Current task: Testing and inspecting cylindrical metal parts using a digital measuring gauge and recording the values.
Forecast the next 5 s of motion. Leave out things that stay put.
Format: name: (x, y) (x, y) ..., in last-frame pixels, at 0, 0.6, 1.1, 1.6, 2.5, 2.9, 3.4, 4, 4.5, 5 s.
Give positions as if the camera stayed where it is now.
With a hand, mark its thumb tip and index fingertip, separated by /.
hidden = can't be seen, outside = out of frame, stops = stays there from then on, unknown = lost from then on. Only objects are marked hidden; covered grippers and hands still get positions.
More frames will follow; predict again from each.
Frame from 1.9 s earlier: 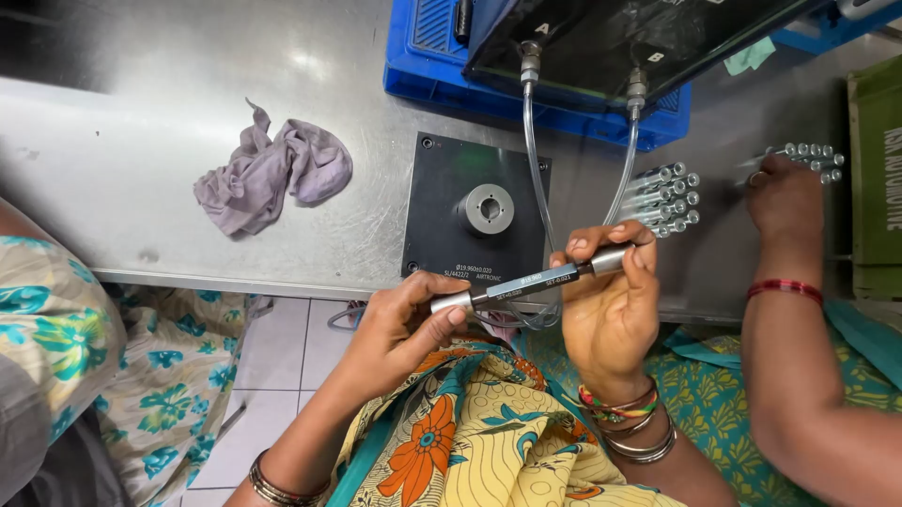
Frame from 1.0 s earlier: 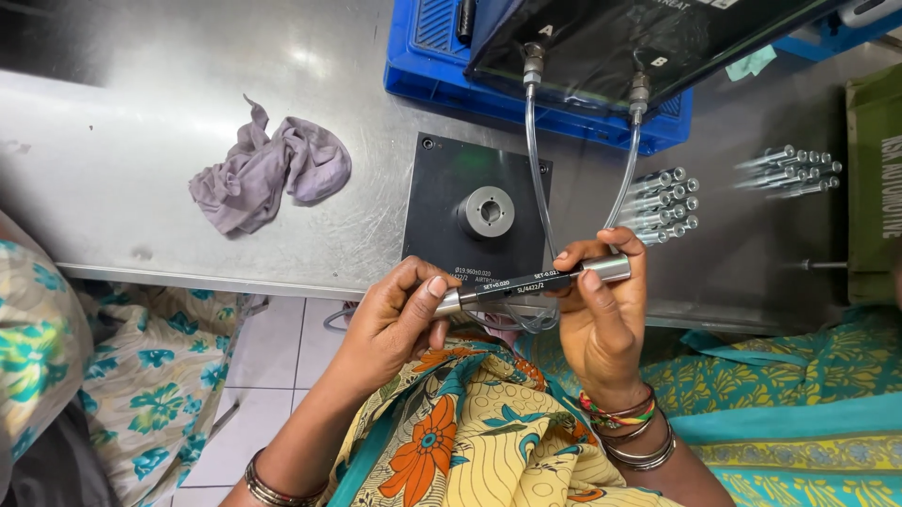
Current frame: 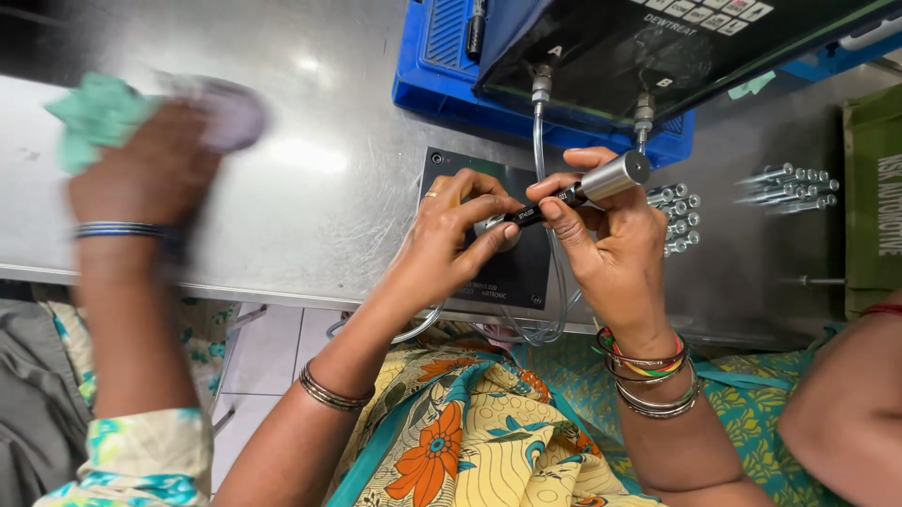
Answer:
double-ended steel plug gauge with black handle: (555, 203) (551, 207) (545, 209) (553, 210) (526, 225) (526, 223) (526, 234) (526, 239) stops
left hand: (514, 234)/(515, 210) (515, 232)/(517, 211) (511, 233)/(519, 211) (512, 231)/(515, 212) (511, 239)/(511, 219) (515, 239)/(511, 217) (512, 244)/(514, 225) (504, 253)/(511, 233) (499, 252)/(512, 237) (503, 249)/(519, 234)
right hand: (542, 203)/(569, 158) (540, 207)/(566, 162) (527, 211)/(547, 173) (565, 204)/(583, 133) (644, 179)/(597, 227) (639, 171)/(595, 222) (630, 181)/(577, 211) (600, 195)/(559, 214) (599, 197)/(562, 228) (598, 190)/(560, 220)

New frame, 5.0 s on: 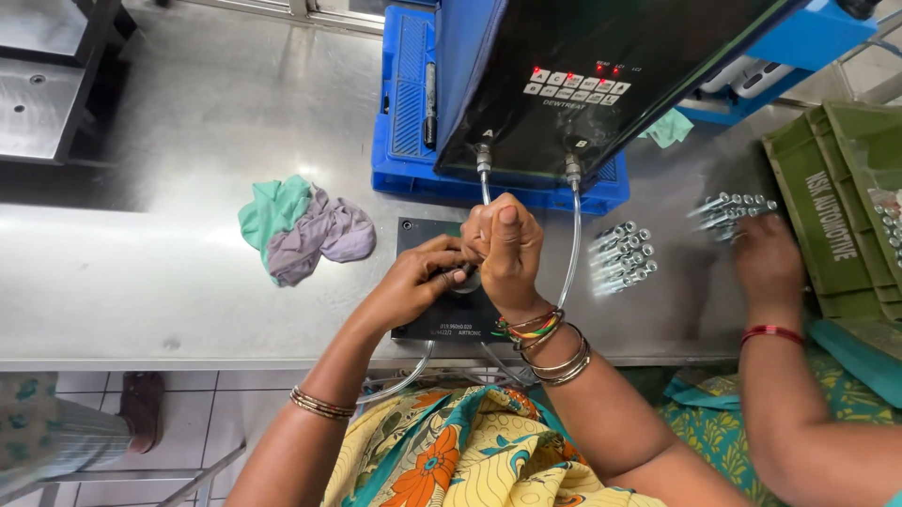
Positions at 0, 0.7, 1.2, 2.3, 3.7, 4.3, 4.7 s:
double-ended steel plug gauge with black handle: (475, 265) (471, 264) (471, 266) (480, 256) (492, 252) (702, 194) (637, 252)
left hand: (464, 276)/(476, 264) (462, 278)/(472, 258) (466, 280)/(474, 266) (470, 282)/(478, 276) (470, 288)/(475, 275) (479, 312)/(481, 266) (472, 312)/(460, 281)
right hand: (508, 211)/(493, 240) (505, 213)/(490, 238) (507, 217)/(488, 238) (577, 112)/(678, 99) (510, 247)/(474, 250) (741, 241)/(646, 246) (811, 234)/(709, 230)

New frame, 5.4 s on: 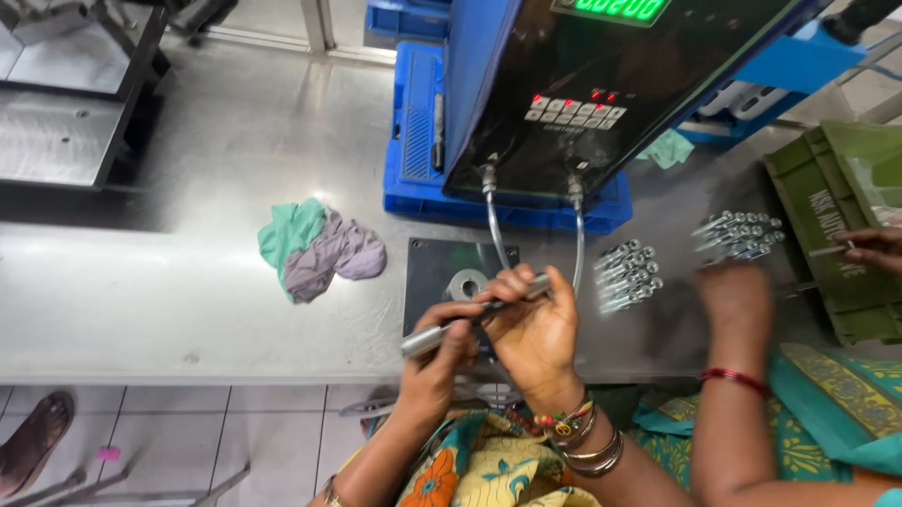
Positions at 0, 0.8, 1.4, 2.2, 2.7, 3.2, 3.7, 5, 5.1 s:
double-ended steel plug gauge with black handle: (479, 313) (429, 309) (458, 293) (372, 310) (451, 323) (481, 324) (452, 343) (451, 284) (449, 284)
left hand: (462, 325)/(473, 314) (384, 311)/(415, 307) (423, 284)/(446, 283) (346, 298)/(372, 304) (471, 331)/(461, 336) (490, 333)/(470, 330) (467, 311)/(461, 337) (444, 279)/(460, 275) (441, 278)/(459, 276)
right hand: (562, 266)/(546, 282) (529, 195)/(553, 164) (512, 310)/(494, 298) (462, 319)/(465, 303) (500, 354)/(488, 304) (496, 271)/(497, 300) (633, 195)/(619, 210) (618, 124)/(676, 90) (603, 121)/(659, 86)

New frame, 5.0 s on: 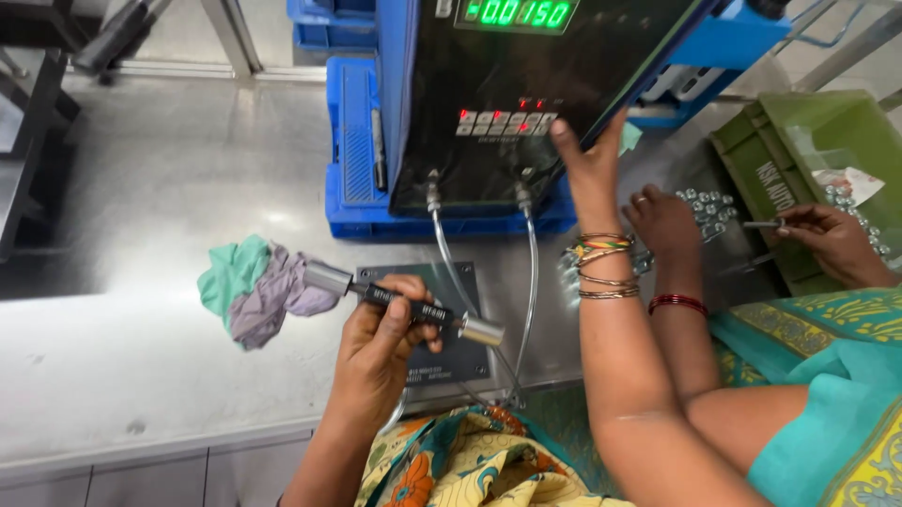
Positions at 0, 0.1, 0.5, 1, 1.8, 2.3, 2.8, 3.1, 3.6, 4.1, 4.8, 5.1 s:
double-ended steel plug gauge with black handle: (406, 306) (404, 306) (417, 306) (420, 315) (424, 311) (420, 310) stops
left hand: (397, 302)/(415, 295) (395, 300)/(414, 295) (410, 300)/(429, 300) (411, 308)/(431, 307) (417, 306)/(435, 301) (412, 308)/(430, 300) (410, 302)/(429, 296) stops
right hand: (561, 122)/(614, 83) (547, 120)/(598, 80) (555, 130)/(622, 95) (546, 137)/(604, 101) (541, 138)/(597, 105) (545, 140)/(599, 108) (538, 138)/(594, 104) (540, 137)/(589, 108) (540, 136)/(603, 104) stops

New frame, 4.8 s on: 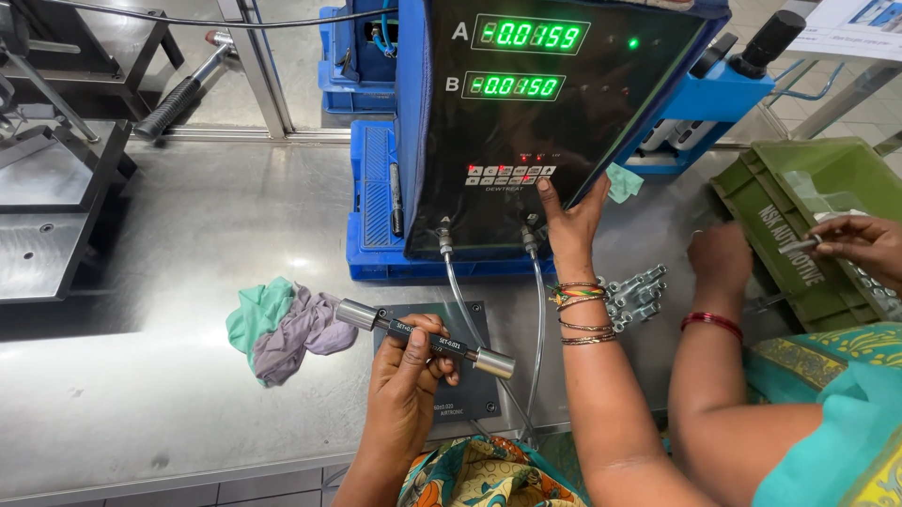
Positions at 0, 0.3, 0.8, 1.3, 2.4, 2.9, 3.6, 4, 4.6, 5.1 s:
right hand: (537, 180)/(591, 150) (537, 181)/(589, 151) (535, 182)/(589, 152) (537, 183)/(582, 154) (548, 184)/(583, 157) (548, 177)/(589, 143) (544, 186)/(589, 153) (547, 175)/(604, 143) stops

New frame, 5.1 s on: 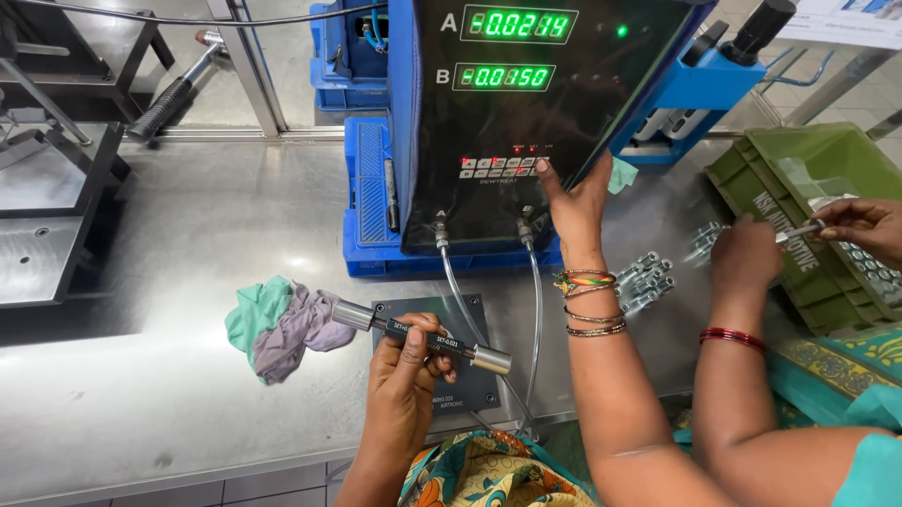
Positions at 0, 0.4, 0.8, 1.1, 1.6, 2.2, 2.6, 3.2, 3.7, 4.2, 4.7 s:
right hand: (537, 161)/(598, 127) (536, 161)/(595, 129) (535, 159)/(593, 129) (534, 161)/(584, 130) (542, 163)/(592, 134) (485, 209)/(509, 182) (439, 235)/(451, 206) (503, 234)/(522, 193) (498, 236)/(516, 194) (486, 237)/(507, 195) (485, 235)/(508, 193)

